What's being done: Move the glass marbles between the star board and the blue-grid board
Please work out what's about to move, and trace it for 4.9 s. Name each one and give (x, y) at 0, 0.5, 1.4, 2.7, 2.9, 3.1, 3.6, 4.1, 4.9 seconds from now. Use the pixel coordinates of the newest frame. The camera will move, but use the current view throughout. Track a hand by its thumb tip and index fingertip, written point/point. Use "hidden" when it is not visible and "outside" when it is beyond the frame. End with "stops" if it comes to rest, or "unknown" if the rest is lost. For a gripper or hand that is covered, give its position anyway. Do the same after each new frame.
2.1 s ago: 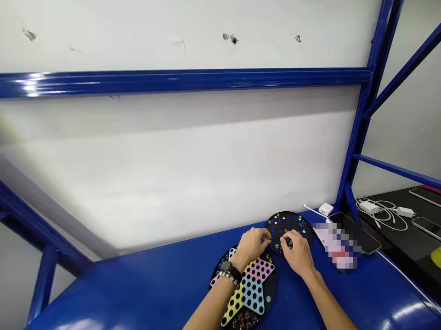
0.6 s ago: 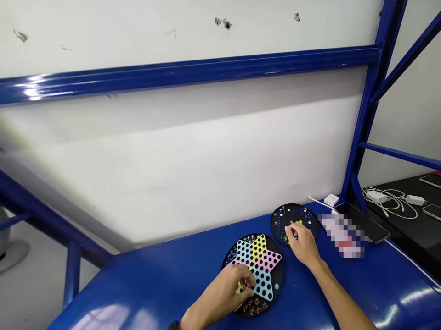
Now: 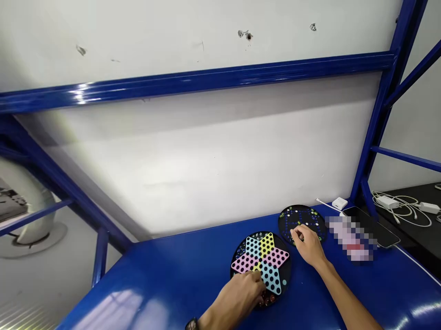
bunch of red glass marbles: (267, 299) (271, 299) (292, 248) hidden hidden hidden (292, 245) (316, 226) (309, 234)
left hand: (260, 295)/(261, 300) (262, 297)/(266, 309) (289, 242)/(293, 237) (262, 299)/(262, 300) (263, 296)/(263, 301) (263, 286)/(264, 291) (287, 258)/(291, 254) (248, 298)/(259, 302) (267, 291)/(267, 294)

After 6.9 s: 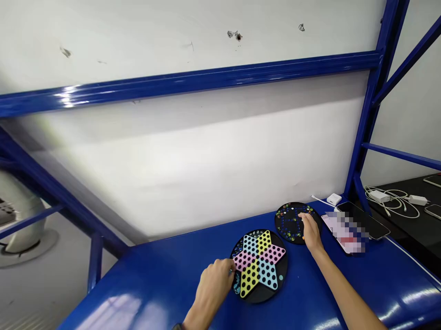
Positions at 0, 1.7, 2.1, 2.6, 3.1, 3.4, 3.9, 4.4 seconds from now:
bunch of teal glass marbles: (236, 279) hidden (290, 240) (297, 237) (290, 242) (287, 248) hidden hidden
left hand: (226, 272)/(232, 272) (235, 266)/(237, 269) (286, 243)/(294, 239) (231, 283)/(234, 283) (237, 265)/(237, 267) (278, 247)/(280, 240) (236, 249)/(239, 245) (235, 249)/(239, 249)

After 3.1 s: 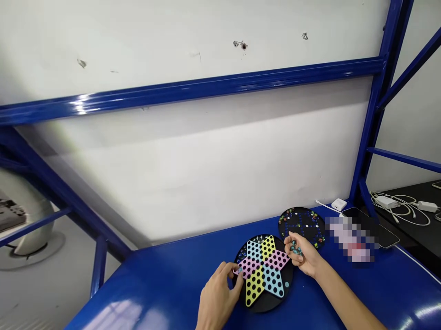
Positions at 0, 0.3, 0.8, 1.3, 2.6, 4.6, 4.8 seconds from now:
bunch of dark blue glass marbles: (242, 253) (242, 253) hidden hidden hidden (298, 239) (298, 239)
left hand: (241, 271)/(241, 273) (283, 254)/(285, 246) (240, 254)/(243, 250) (239, 254)/(243, 255) (241, 244)/(243, 246) (239, 252)/(239, 251) (239, 253)/(238, 253)
right hand: (287, 232)/(285, 244) (283, 234)/(282, 249) (303, 223)/(301, 225) (298, 226)/(295, 229) (297, 226)/(295, 232) (300, 224)/(291, 229) (299, 225)/(288, 229)

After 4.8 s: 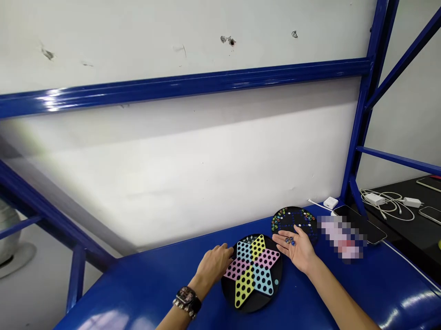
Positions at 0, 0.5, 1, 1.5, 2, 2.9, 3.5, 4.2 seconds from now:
bunch of dark blue glass marbles: (290, 240) (287, 246) (289, 247) (290, 244) (286, 250) hidden hidden hidden
left hand: (230, 257)/(230, 257) (250, 241)/(249, 246) (255, 239)/(258, 236) (231, 252)/(234, 250) (276, 244)/(280, 239) (251, 239)/(252, 240) (250, 238)/(252, 238) (285, 233)/(292, 232)
right hand: (292, 226)/(280, 230) (286, 229)/(276, 236) (282, 236)/(281, 241) (284, 232)/(285, 240) (280, 232)/(279, 244) (291, 223)/(293, 232) (292, 223)/(294, 233) (293, 227)/(295, 230)

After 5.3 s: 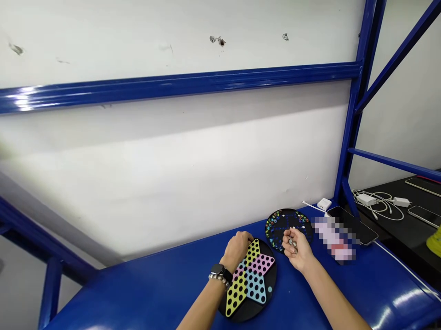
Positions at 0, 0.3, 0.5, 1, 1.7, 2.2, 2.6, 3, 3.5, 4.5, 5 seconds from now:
bunch of clear white glass marbles: (293, 243) (290, 246) (285, 251) hidden hidden hidden hidden hidden hidden hidden hidden
left hand: (246, 241)/(252, 245) (246, 233)/(249, 234) (267, 235)/(269, 234) (240, 240)/(241, 239) (246, 268)/(245, 251) (244, 266)/(245, 252) (234, 258)/(236, 253) stops
right hand: (288, 226)/(287, 233) (285, 227)/(282, 236) (280, 231)/(275, 241) (288, 223)/(293, 234) (252, 279)/(248, 259) (255, 275)/(251, 259) (299, 241)/(293, 238) (288, 242)/(279, 238) (278, 243)/(275, 244) (281, 232)/(275, 230) (276, 236)/(269, 232)

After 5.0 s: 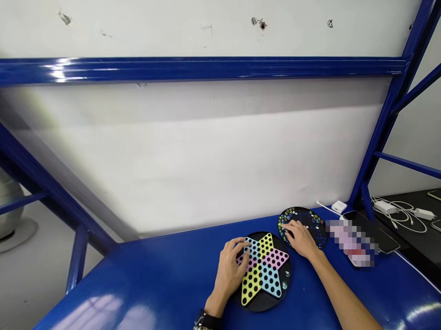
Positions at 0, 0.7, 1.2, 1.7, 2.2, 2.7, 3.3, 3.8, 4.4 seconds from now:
right hand: (288, 231)/(281, 227) (287, 230)/(284, 230) (283, 260)/(280, 254) (296, 221)/(289, 211) (297, 211)/(297, 215) (322, 210)/(324, 217) (315, 222)/(315, 219) (296, 225)/(295, 222) (279, 230)/(281, 234)

